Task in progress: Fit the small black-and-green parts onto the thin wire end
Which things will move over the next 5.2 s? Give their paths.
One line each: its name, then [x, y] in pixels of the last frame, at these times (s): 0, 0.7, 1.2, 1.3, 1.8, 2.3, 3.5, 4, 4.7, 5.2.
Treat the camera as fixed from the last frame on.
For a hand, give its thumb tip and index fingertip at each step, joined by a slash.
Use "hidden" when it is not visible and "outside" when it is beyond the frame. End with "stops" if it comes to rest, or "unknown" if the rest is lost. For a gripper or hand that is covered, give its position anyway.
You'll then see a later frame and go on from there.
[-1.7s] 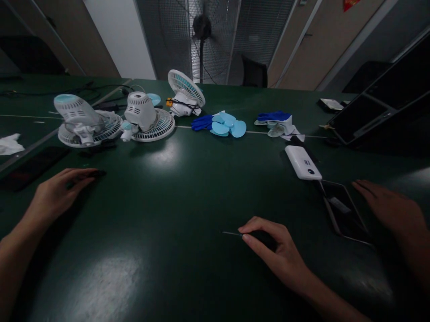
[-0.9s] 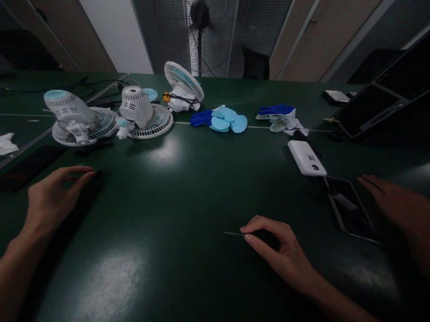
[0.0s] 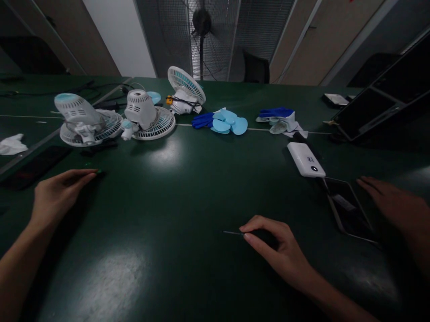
small black plastic housing: [100, 174] [149, 186] [212, 232] [212, 229] [212, 229] [212, 234] [112, 170] stops
tiny green circuit board: [98, 172] [149, 183] [221, 234] [221, 231] [217, 228] hidden hidden hidden hidden hidden
left hand: [96, 177]/[91, 171] [144, 195]/[149, 186] [213, 241]/[223, 232] [211, 238]/[220, 227] [211, 238]/[221, 223] [203, 240]/[218, 232] unknown

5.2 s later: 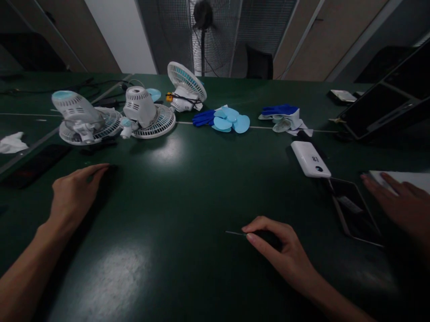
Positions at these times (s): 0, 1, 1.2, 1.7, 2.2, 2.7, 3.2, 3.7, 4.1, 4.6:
small black plastic housing: [112, 169] [112, 169] [155, 186] [209, 235] [210, 236] [213, 242] [122, 171] [112, 171] stops
left hand: [106, 171]/[105, 165] [111, 175]/[110, 167] [149, 193]/[154, 185] [210, 244]/[221, 231] [212, 243]/[218, 235] [208, 250]/[217, 241] [121, 176]/[122, 169] [97, 182]/[91, 182] [103, 175]/[98, 168] [113, 174]/[108, 168]
right hand: [247, 234]/[242, 233] [246, 234]/[241, 233] [247, 234]/[241, 232] [246, 237]/[243, 238] [243, 240]/[239, 242] [245, 236]/[242, 236] stops

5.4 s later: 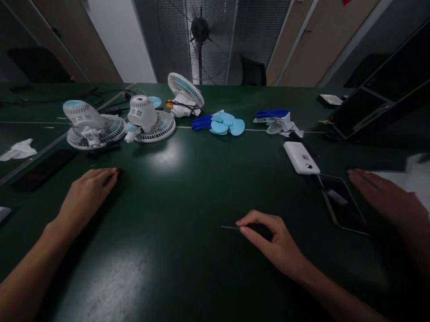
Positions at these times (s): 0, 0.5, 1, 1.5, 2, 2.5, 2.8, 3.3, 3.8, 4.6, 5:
small black plastic housing: [118, 172] [208, 221] [207, 226] [208, 228] [174, 196] [122, 171] [125, 173] stops
tiny green circuit board: hidden hidden [214, 229] [209, 230] [162, 208] [125, 191] [108, 183] hidden hidden hidden [105, 172]
left hand: [120, 179]/[119, 173] [203, 227]/[211, 223] [209, 235]/[220, 221] [211, 235]/[219, 220] [163, 206]/[171, 197] [112, 179]/[114, 170] [107, 186]/[104, 184] [114, 185]/[111, 182] [106, 180]/[103, 171] [100, 175]/[96, 165] [110, 176]/[101, 170]

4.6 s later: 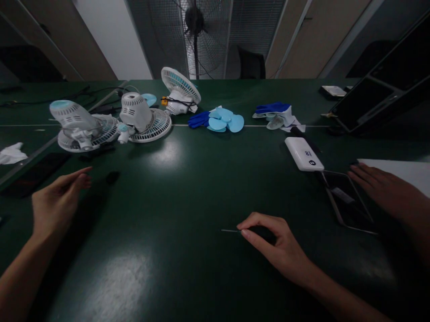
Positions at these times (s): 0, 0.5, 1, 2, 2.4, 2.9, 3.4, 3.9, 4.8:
small black plastic housing: [112, 178] [112, 178] [112, 178] [112, 178] [112, 178] [121, 180] [202, 231] [201, 233] [176, 202]
tiny green circuit board: hidden [96, 176] [111, 174] [117, 175] [115, 175] [119, 177] [211, 230] [212, 233] hidden
left hand: [90, 179]/[87, 169] [102, 180]/[93, 174] [113, 179]/[108, 174] [117, 180]/[112, 175] [115, 180]/[114, 174] [120, 182]/[116, 177] [211, 234]/[216, 231] [210, 238]/[215, 229] [165, 211]/[172, 202]

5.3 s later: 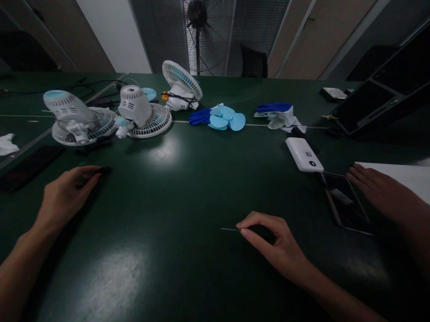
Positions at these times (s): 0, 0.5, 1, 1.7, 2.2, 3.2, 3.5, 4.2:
small black plastic housing: [105, 171] [102, 173] [113, 173] [115, 171] [115, 171] [118, 172] [117, 171] [144, 184]
left hand: [101, 180]/[99, 169] [100, 184]/[92, 177] [108, 183]/[102, 174] [106, 182]/[102, 179] [103, 173]/[99, 164] [117, 175]/[115, 167] [113, 175]/[112, 167] [144, 186]/[143, 181]

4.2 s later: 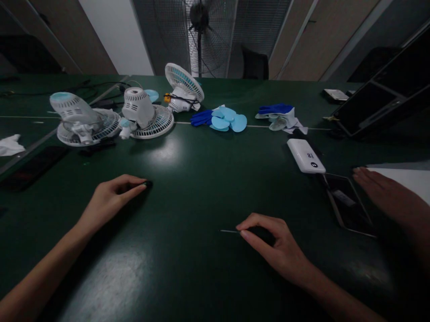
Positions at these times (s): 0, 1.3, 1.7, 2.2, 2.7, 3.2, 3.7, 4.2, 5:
thin screwdriver with black handle: [253, 233] [251, 231] [257, 225] [257, 227] stops
small black plastic housing: [147, 184] [207, 231] [235, 270] [124, 171] [125, 173] stops
left hand: [147, 186]/[146, 181] [214, 238]/[218, 231] [235, 277]/[243, 268] [125, 176]/[126, 167] [112, 174]/[124, 164] [114, 176]/[116, 170] [119, 173]/[119, 166] [124, 175]/[126, 169] [122, 177]/[124, 170]
right hand: [243, 231]/[237, 232] [241, 231]/[237, 231] [247, 224]/[244, 224] stops

